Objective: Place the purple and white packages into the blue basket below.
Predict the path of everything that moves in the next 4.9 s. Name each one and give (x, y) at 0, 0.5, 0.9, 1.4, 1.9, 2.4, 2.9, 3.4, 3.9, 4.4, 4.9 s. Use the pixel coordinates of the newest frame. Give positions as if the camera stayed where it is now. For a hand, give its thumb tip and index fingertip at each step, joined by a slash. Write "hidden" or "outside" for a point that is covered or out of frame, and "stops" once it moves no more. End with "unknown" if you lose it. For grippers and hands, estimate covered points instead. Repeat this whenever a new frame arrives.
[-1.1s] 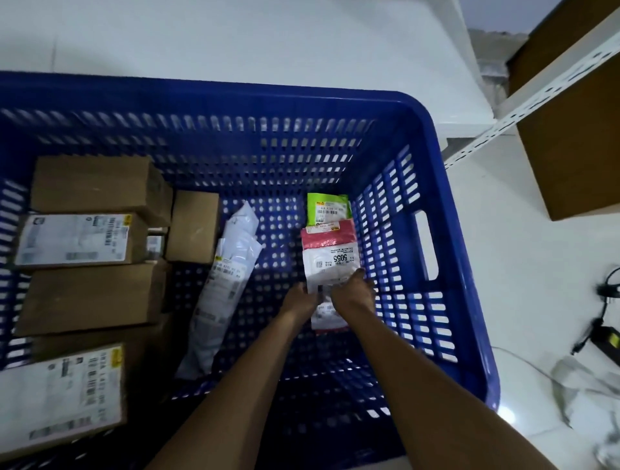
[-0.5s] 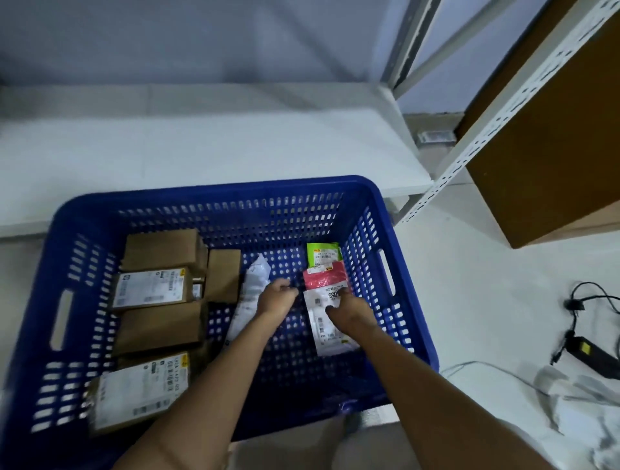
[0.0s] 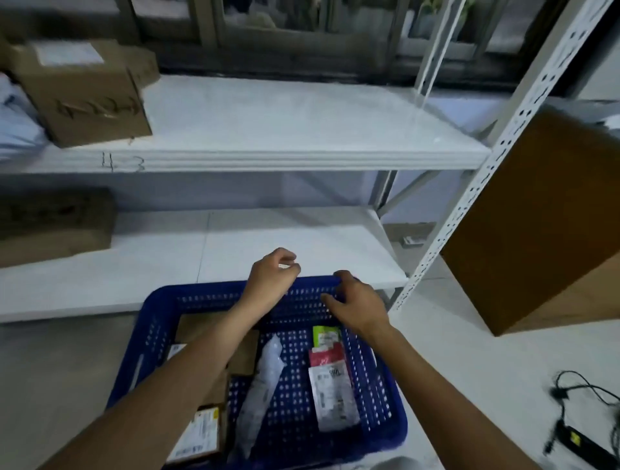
purple mailer with label: hidden hidden hidden outside outside hidden outside hidden outside outside (328, 250)
flat white mailer: hidden hidden outside outside outside outside outside outside outside outside (328, 253)
left hand: (298, 262)/(299, 255) outside unknown
right hand: (322, 293)/(334, 273) outside unknown

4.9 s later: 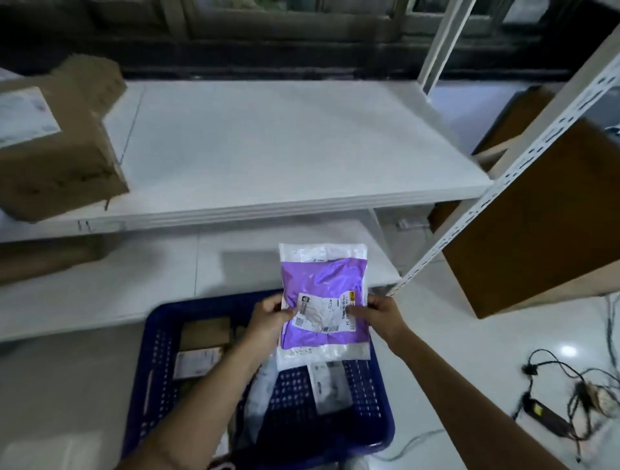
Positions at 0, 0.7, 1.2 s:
purple mailer with label: (324, 304) (321, 383) (323, 397)
flat white mailer: (324, 307) (323, 386) (324, 398)
left hand: (298, 313)/(301, 304) (300, 395)/(300, 385) (314, 406)/(315, 402)
right hand: (347, 315)/(353, 317) (344, 382)/(344, 379) (336, 388)/(341, 396)

